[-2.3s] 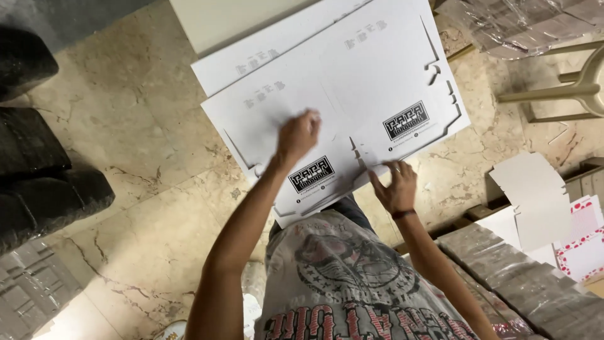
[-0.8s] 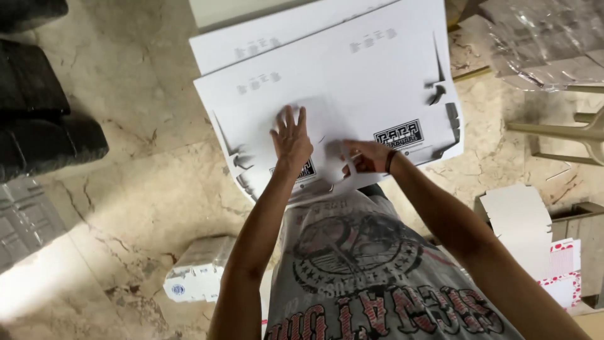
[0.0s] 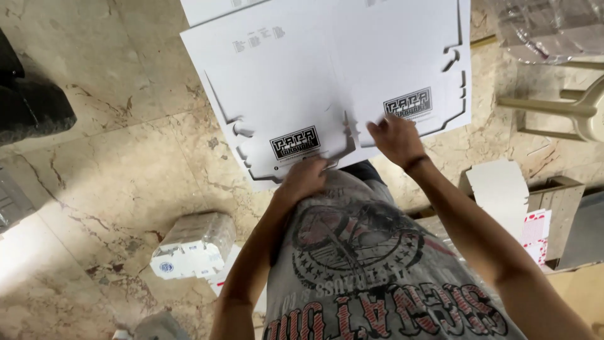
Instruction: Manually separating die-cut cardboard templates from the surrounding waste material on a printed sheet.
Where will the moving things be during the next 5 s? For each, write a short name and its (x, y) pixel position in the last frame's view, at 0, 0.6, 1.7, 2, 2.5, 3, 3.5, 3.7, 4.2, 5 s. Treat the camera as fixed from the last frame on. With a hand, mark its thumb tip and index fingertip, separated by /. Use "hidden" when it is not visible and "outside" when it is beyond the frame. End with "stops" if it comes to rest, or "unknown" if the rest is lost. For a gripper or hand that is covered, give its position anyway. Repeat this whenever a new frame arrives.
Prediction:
stack of white die-cut printed cardboard sheets: (330, 76) (343, 75) (340, 76) (340, 67) (343, 63) (351, 65) (352, 64) (352, 65) (355, 66) (345, 67)
left hand: (326, 173)/(332, 163) (319, 150)/(325, 144) (326, 106)/(303, 75) (337, 121)/(308, 69) (328, 111)/(306, 67) (334, 98)/(300, 58) (335, 99)/(301, 58) (333, 102)/(300, 59) (334, 100)/(299, 57) (329, 98)/(297, 58)
right hand: (362, 132)/(375, 143) (374, 150)/(368, 154) (343, 125)/(353, 137) (343, 118)/(352, 129) (347, 114)/(346, 129) (354, 104)/(353, 120) (352, 109)/(351, 123) (347, 101)/(341, 123) (353, 100)/(352, 115) (352, 98)/(356, 114)

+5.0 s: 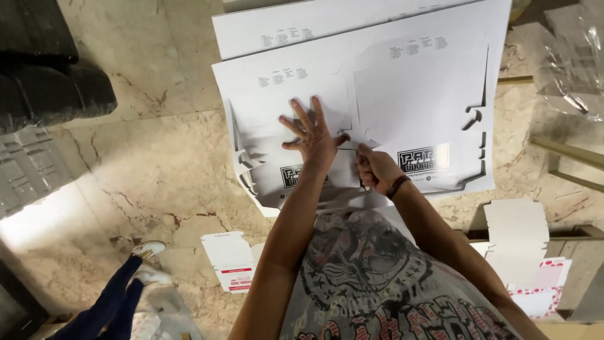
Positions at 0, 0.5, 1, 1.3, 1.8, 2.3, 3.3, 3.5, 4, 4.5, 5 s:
stack of white die-cut printed cardboard sheets: (359, 111) (360, 108) (364, 107) (363, 106) (362, 110) (372, 115) (366, 115) (366, 114) (359, 113) stops
left hand: (341, 136)/(314, 97) (343, 137)/(315, 94) (347, 134)/(315, 89) (344, 135)/(315, 90) (339, 123)/(312, 88) (345, 124)/(310, 87) (370, 142)/(369, 155) (360, 136)/(375, 152) (361, 139)/(379, 150) (358, 137)/(380, 149) (373, 139)/(386, 146)
right hand: (360, 142)/(362, 159) (358, 143)/(357, 157) (357, 141)/(361, 157) (356, 143)/(360, 158) (358, 144)/(360, 164) (366, 146)/(366, 171) (373, 134)/(390, 148) stops

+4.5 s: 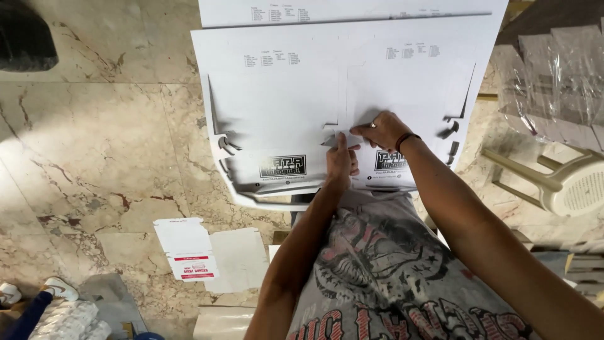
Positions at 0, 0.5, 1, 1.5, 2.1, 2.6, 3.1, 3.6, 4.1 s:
left hand: (339, 133)/(360, 149) (354, 137)/(365, 146) (334, 135)/(353, 147) (337, 133)/(356, 149) (343, 131)/(361, 146) (341, 133)/(354, 147) (335, 129)/(350, 148) (341, 130)/(357, 146) (343, 128)/(361, 150)
right hand: (353, 131)/(372, 147) (355, 131)/(371, 147) (353, 131)/(372, 148) (353, 128)/(372, 144) (363, 131)/(378, 144) (366, 134)/(374, 145) (362, 95)/(366, 79) (353, 99)/(370, 74) (352, 97)/(369, 71)

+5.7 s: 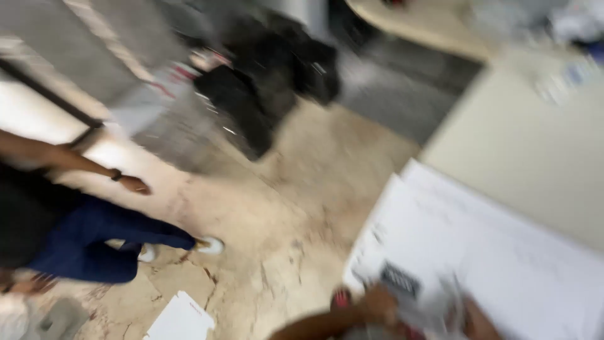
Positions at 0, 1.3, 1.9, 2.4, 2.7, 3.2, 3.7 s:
stack of white die-cut printed cardboard sheets: (472, 269) (482, 270) (476, 266) (496, 282) (502, 279) (462, 270) (461, 270)
left hand: (392, 280)/(387, 279) (480, 284)/(508, 270) (487, 287)/(517, 266) (476, 295)/(509, 268) (477, 295)/(511, 268) (487, 278)/(503, 258) (376, 235)/(375, 232)

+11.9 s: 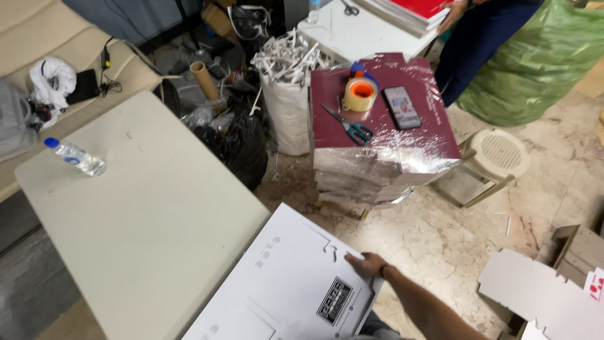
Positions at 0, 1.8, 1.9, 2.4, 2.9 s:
stack of white die-cut printed cardboard sheets: (288, 288) (496, 339) outside (603, 279) outside
right hand: (346, 253)/(361, 254) outside outside outside outside

